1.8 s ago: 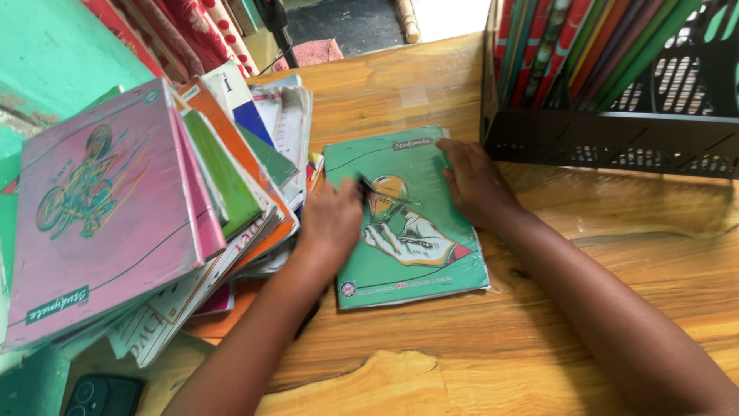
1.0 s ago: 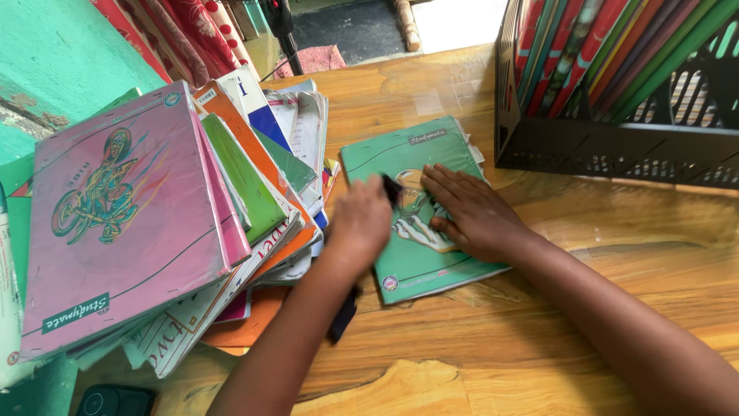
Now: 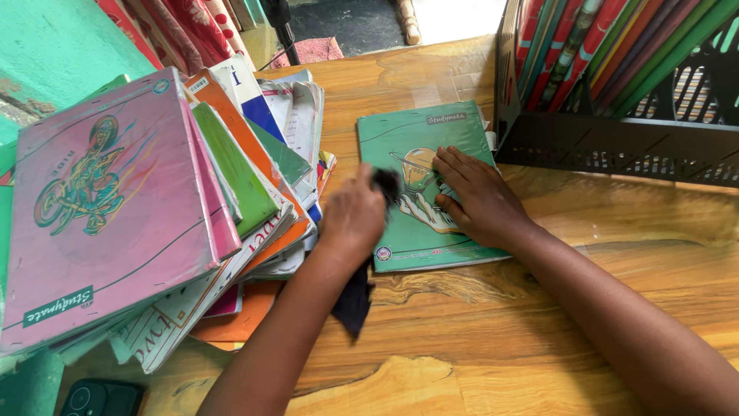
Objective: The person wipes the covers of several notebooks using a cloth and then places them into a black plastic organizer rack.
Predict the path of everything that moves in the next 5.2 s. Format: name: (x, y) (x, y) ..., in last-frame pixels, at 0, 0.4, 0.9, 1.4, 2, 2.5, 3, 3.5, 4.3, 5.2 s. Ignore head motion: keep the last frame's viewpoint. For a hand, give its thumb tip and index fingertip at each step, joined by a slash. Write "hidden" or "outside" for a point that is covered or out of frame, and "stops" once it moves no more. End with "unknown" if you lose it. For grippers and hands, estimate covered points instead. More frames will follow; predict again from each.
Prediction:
green Studymate notebook: (431, 186) (423, 183) (421, 180) (419, 179) (407, 181) stops
dark navy cloth: (363, 243) (371, 252) (361, 259) (372, 265) (382, 277) (363, 276) (362, 275) (372, 283) (355, 210) (359, 246)
left hand: (374, 198)/(369, 200) (407, 205)/(404, 208) (410, 209)/(412, 209) (434, 222)/(439, 223) (428, 226)/(439, 226) (407, 242)/(395, 225) (409, 245)/(391, 226) (412, 220)/(406, 206) (388, 207)/(393, 197) (419, 251)/(428, 253)
right hand: (439, 198)/(437, 158) (455, 173)/(448, 163) (457, 186)/(451, 153) (453, 180)/(444, 155) (450, 188)/(438, 165) stops

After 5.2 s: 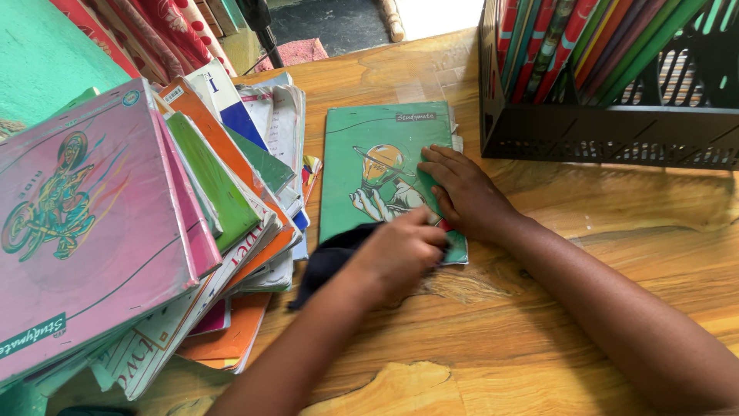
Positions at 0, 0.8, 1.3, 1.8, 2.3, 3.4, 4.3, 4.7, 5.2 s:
green Studymate notebook: (391, 183) (395, 186) (419, 183) (417, 182) (418, 184) (413, 184) (413, 185) (427, 204) (425, 202)
dark navy cloth: (350, 254) (324, 193) (342, 244) (342, 258) (342, 272) (340, 241) (339, 243) (340, 248) (344, 255)
left hand: (411, 255)/(421, 257) (360, 192)/(358, 192) (416, 239)/(426, 237) (358, 229)/(358, 228) (369, 240)/(377, 228) (382, 213)/(389, 204) (355, 203)/(355, 197) (364, 199)/(368, 194) (345, 196)/(346, 195)
right hand: (435, 189)/(422, 164) (420, 204)/(421, 168) (441, 191)/(448, 158) (438, 188)/(444, 156) (437, 189)/(442, 158) (438, 190)/(442, 156) (420, 228)/(409, 171) (459, 251)/(436, 196) (458, 248)/(435, 193)

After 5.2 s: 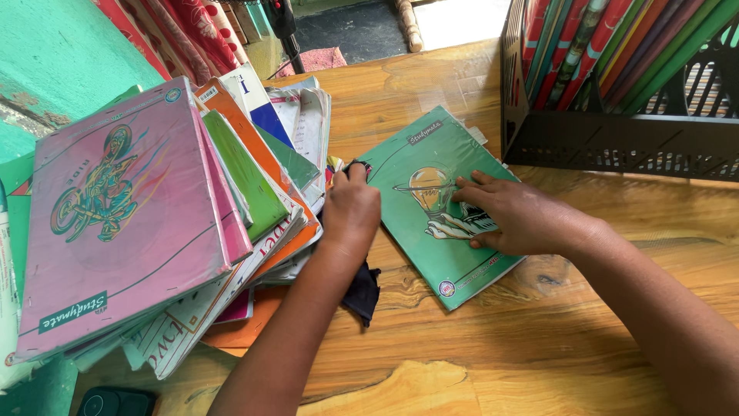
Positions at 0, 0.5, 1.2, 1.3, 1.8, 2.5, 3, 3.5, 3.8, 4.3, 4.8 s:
green Studymate notebook: (443, 205) (441, 208) (441, 208) (437, 208) (439, 228) (428, 236) (428, 238) (436, 236) (438, 221) (467, 137) (446, 225)
dark navy cloth: (361, 254) (365, 263) (349, 182) (341, 176) (364, 224) (369, 239) (368, 271) (373, 212) (369, 218) (355, 219) (366, 208)
left hand: (364, 197)/(365, 195) (394, 197)/(405, 186) (391, 159)/(393, 156) (384, 148)/(383, 146) (431, 204)/(431, 200) (447, 235)/(464, 221) (463, 299)/(473, 294) (369, 237)/(388, 204) (367, 241)/(386, 209) (356, 237)/(367, 205) (366, 249)/(378, 201)
right hand: (475, 250)/(453, 196) (474, 253)/(454, 178) (466, 252)/(478, 135) (470, 253)/(478, 158) (468, 255)/(482, 217) (499, 222)/(498, 211) (492, 218)/(485, 207) (446, 345)/(397, 255) (425, 312)/(396, 274) (596, 144)/(595, 98) (466, 224)/(474, 188)

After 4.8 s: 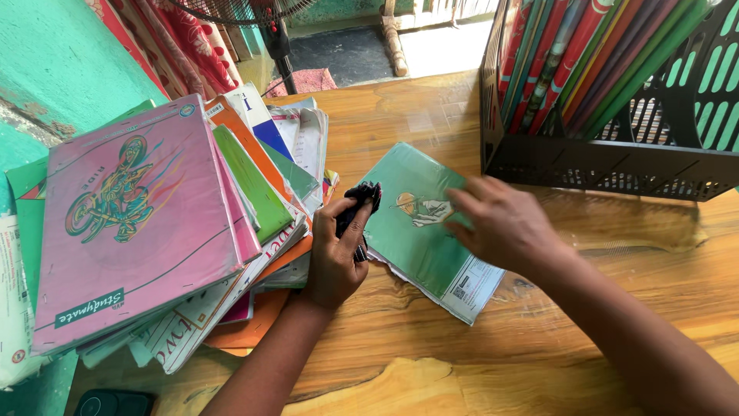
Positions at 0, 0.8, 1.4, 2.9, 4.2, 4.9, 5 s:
green Studymate notebook: (430, 228) (411, 232) (411, 239) (408, 230) stops
dark navy cloth: (358, 210) (366, 246) (359, 260) (337, 271) (339, 273) (337, 277) (335, 271)
left hand: (358, 248)/(369, 203) (380, 268)/(399, 245) (387, 271)/(410, 261) (391, 254)/(404, 252) (398, 260)/(409, 260) (394, 275)/(411, 271) (393, 260)/(405, 257)
right hand: (447, 226)/(454, 195) (446, 203)/(442, 191) (424, 226)/(433, 189) (421, 219)/(433, 184) stops

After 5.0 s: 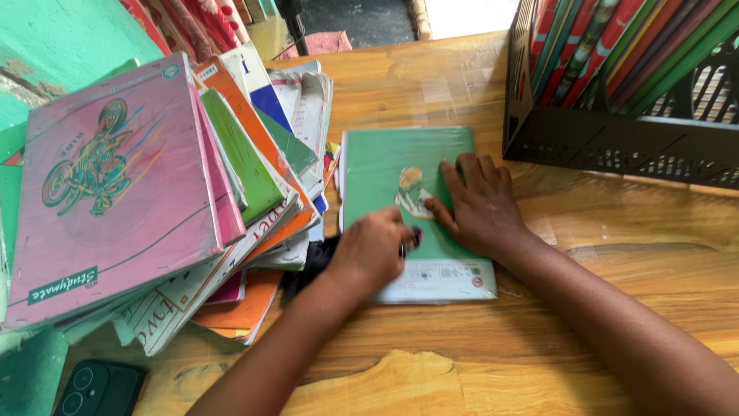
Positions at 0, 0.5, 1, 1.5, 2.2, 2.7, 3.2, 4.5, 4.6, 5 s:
dark navy cloth: (335, 257) (334, 268) (333, 261) (337, 240) (334, 260) (337, 255) (334, 260) (333, 260) (330, 266) (360, 253)
left hand: (398, 247)/(412, 244) (401, 280)/(414, 279) (407, 250)/(409, 252) (399, 238)/(410, 235) (414, 244)/(411, 253) (410, 244)/(413, 240) (410, 254)/(412, 254) (398, 255)/(403, 257) (397, 268)/(402, 266) (398, 233)/(402, 233)

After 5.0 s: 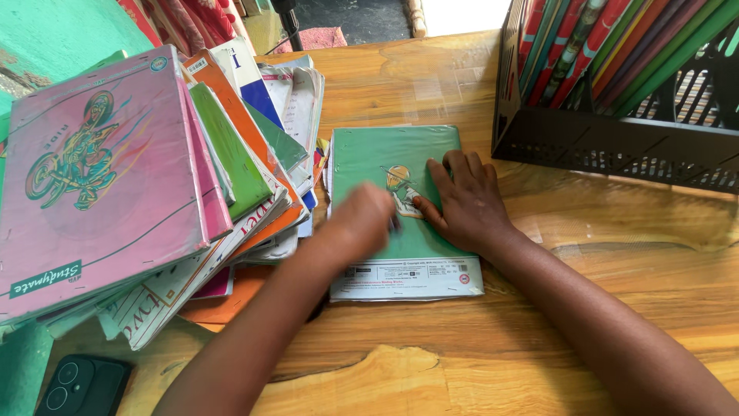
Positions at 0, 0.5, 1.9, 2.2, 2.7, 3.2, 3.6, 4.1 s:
dark navy cloth: (346, 248) (326, 240) (332, 255) (331, 251) (327, 251) (326, 261) (330, 280) (333, 262)
left hand: (385, 229)/(389, 229) (392, 236)/(399, 241) (387, 263)/(407, 264) (387, 233)/(404, 231) (385, 255)/(392, 256) (397, 265)/(407, 264) (375, 214)/(388, 215) (397, 235)/(403, 238)

